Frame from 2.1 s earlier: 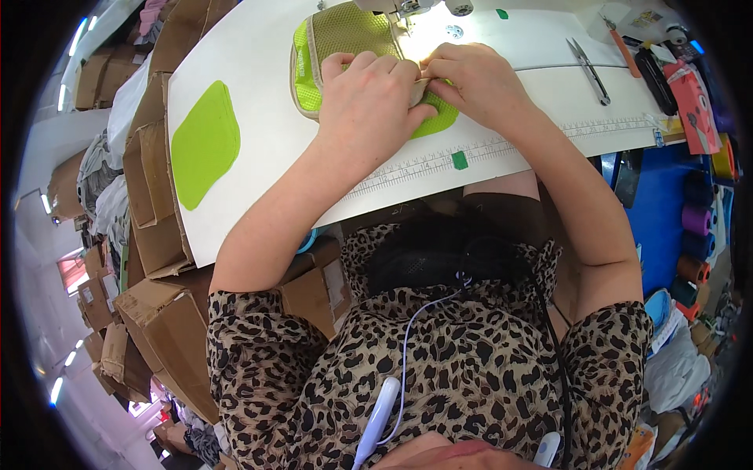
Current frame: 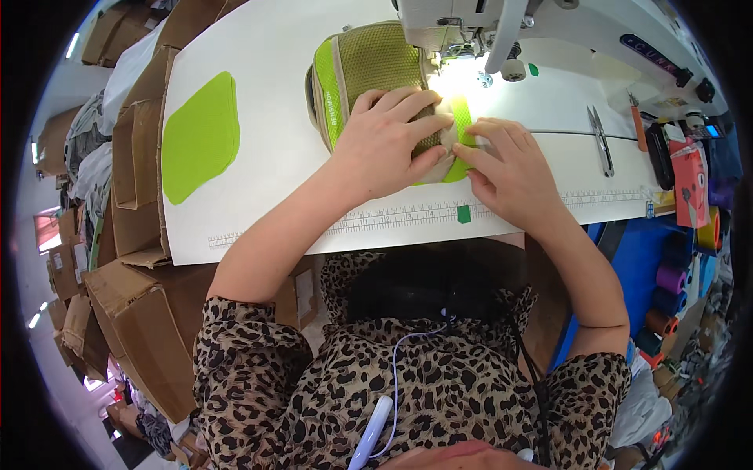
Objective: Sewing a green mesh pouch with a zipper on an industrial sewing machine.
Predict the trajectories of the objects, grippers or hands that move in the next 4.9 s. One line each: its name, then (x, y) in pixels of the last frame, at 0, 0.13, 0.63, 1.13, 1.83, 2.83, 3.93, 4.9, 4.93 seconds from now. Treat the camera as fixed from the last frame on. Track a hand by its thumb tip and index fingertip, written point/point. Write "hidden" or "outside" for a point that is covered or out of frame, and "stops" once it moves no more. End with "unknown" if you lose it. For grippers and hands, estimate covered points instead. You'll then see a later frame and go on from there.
green and khaki mesh zipper pouch: (379, 92) (379, 92) (372, 82) (370, 72) (380, 87) (375, 65) (372, 55) (382, 63) (382, 63)
left hand: (438, 148)/(442, 122) (441, 145)/(446, 121) (426, 127)/(441, 108) (423, 107)/(438, 93) (396, 138)/(408, 120) (406, 107)/(412, 94) (406, 98)/(416, 90) (360, 124)/(371, 122) (360, 124)/(370, 121)
right hand: (479, 168)/(465, 148) (478, 166)/(466, 150) (466, 153)/(459, 142) (462, 133)/(458, 123) (441, 122)/(440, 115) (436, 103)/(439, 92) (438, 108)/(439, 98) (456, 116)/(451, 101) (458, 115)/(452, 99)

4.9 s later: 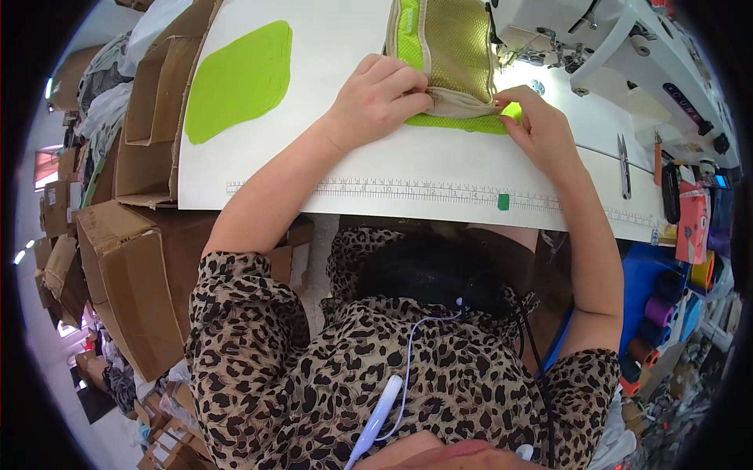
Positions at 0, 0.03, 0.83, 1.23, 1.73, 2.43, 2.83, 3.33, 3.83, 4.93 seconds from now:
green and khaki mesh zipper pouch: (447, 53) (446, 53) (451, 55) (451, 48) (451, 49) (448, 54) (451, 53) (447, 45) (458, 42) (441, 75)
left hand: (413, 105)/(425, 105) (412, 104)/(424, 104) (408, 96)/(423, 98) (397, 80)/(421, 77) (398, 95)/(424, 94) (394, 96)/(422, 99) (403, 102)/(431, 102) (478, 92)/(485, 95) (486, 91)/(497, 92) (464, 160)/(475, 124)
right hand: (502, 119)/(501, 105) (503, 118)/(502, 103) (509, 116)/(507, 103) (509, 117)/(506, 102) (510, 122)/(513, 109) (522, 119)/(506, 103) (508, 120)/(505, 105) (495, 121)/(503, 102) (490, 106)/(494, 96) (500, 175)/(499, 157)

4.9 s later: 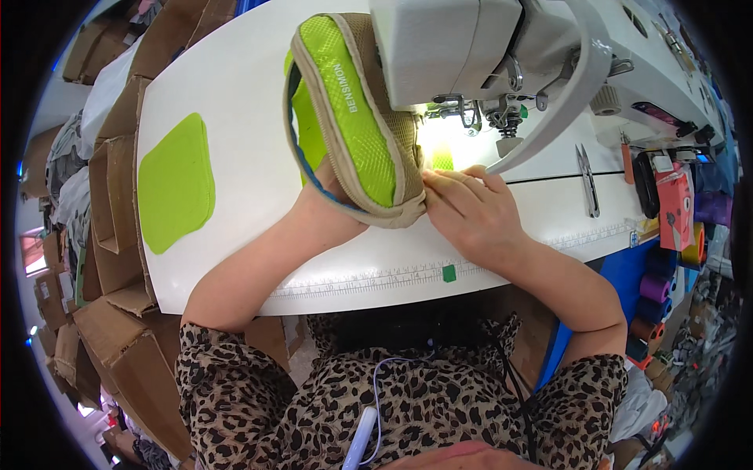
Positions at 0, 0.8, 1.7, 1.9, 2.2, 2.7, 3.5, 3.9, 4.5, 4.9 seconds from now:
green and khaki mesh zipper pouch: (356, 120) (348, 122) (357, 105) (345, 106) (341, 112) (347, 115) (340, 99) (322, 111) (330, 114) (330, 110)
left hand: (400, 199)/(403, 160) (407, 199)/(414, 154) (396, 171)/(402, 129) (403, 190)/(406, 139) (397, 196)/(386, 160) (400, 183)/(397, 139) (400, 159)/(399, 129) (380, 184)/(381, 149) (389, 175)/(389, 139) (397, 171)/(396, 131)
right hand: (438, 207)/(433, 189) (432, 213)/(433, 202) (438, 180)/(431, 165) (431, 195)/(423, 180) (431, 200)/(422, 185) (441, 199)/(429, 182) (425, 176)/(422, 161) (422, 190)/(414, 173) (431, 184)/(424, 167) (428, 173)/(420, 158)

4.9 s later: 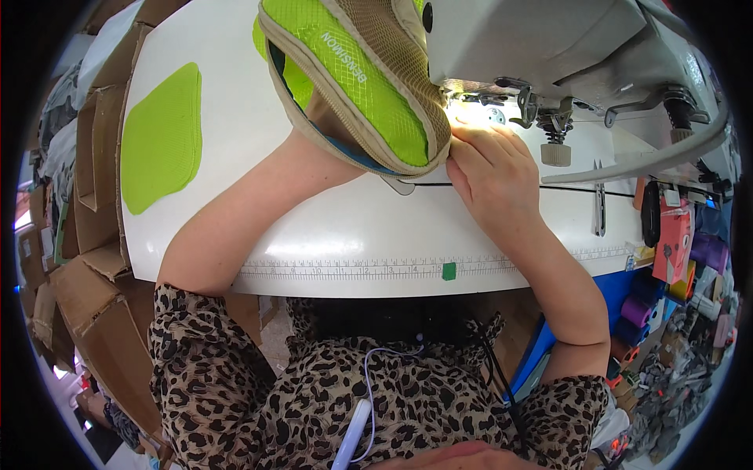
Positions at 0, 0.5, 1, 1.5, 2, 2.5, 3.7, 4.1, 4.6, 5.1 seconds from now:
green and khaki mesh zipper pouch: (358, 73) (355, 73) (339, 85) (345, 84) (342, 90) (342, 94) (330, 110) (321, 118) (333, 104) (333, 103)
left hand: (418, 152)/(426, 109) (413, 140)/(421, 101) (418, 161)/(432, 107) (402, 156)/(416, 92) (406, 165)/(422, 99) (408, 156)/(420, 100) (404, 167)/(409, 116) (400, 173)/(402, 126) (412, 162)/(417, 102) (413, 165)/(419, 106)
right hand: (450, 161)/(446, 143) (444, 155)/(441, 139) (442, 167)/(440, 147) (453, 167)/(449, 148) (445, 167)/(440, 148) (449, 162)/(447, 149) (429, 165)/(425, 143) (424, 175)/(420, 150) (435, 169)/(431, 152) (437, 166)/(431, 152)

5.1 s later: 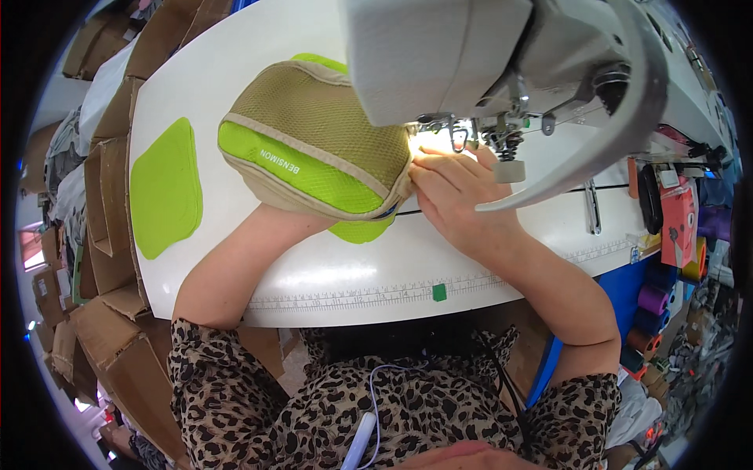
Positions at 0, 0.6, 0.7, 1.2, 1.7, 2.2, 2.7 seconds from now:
green and khaki mesh zipper pouch: (318, 139) (326, 145) (325, 143) (330, 164) (332, 175) (340, 172) (340, 164)
left hand: (400, 189)/(399, 131) (412, 185)/(410, 136) (413, 185)/(410, 135) (419, 220)/(425, 175) (421, 226)/(422, 188) (426, 228)/(427, 185) (432, 225)/(428, 184)
right hand: (425, 187)/(415, 175) (440, 182)/(434, 171) (440, 181)/(434, 170) (437, 180)/(433, 163) (432, 184)/(432, 176) (443, 181)/(442, 169) (448, 169)/(440, 156)

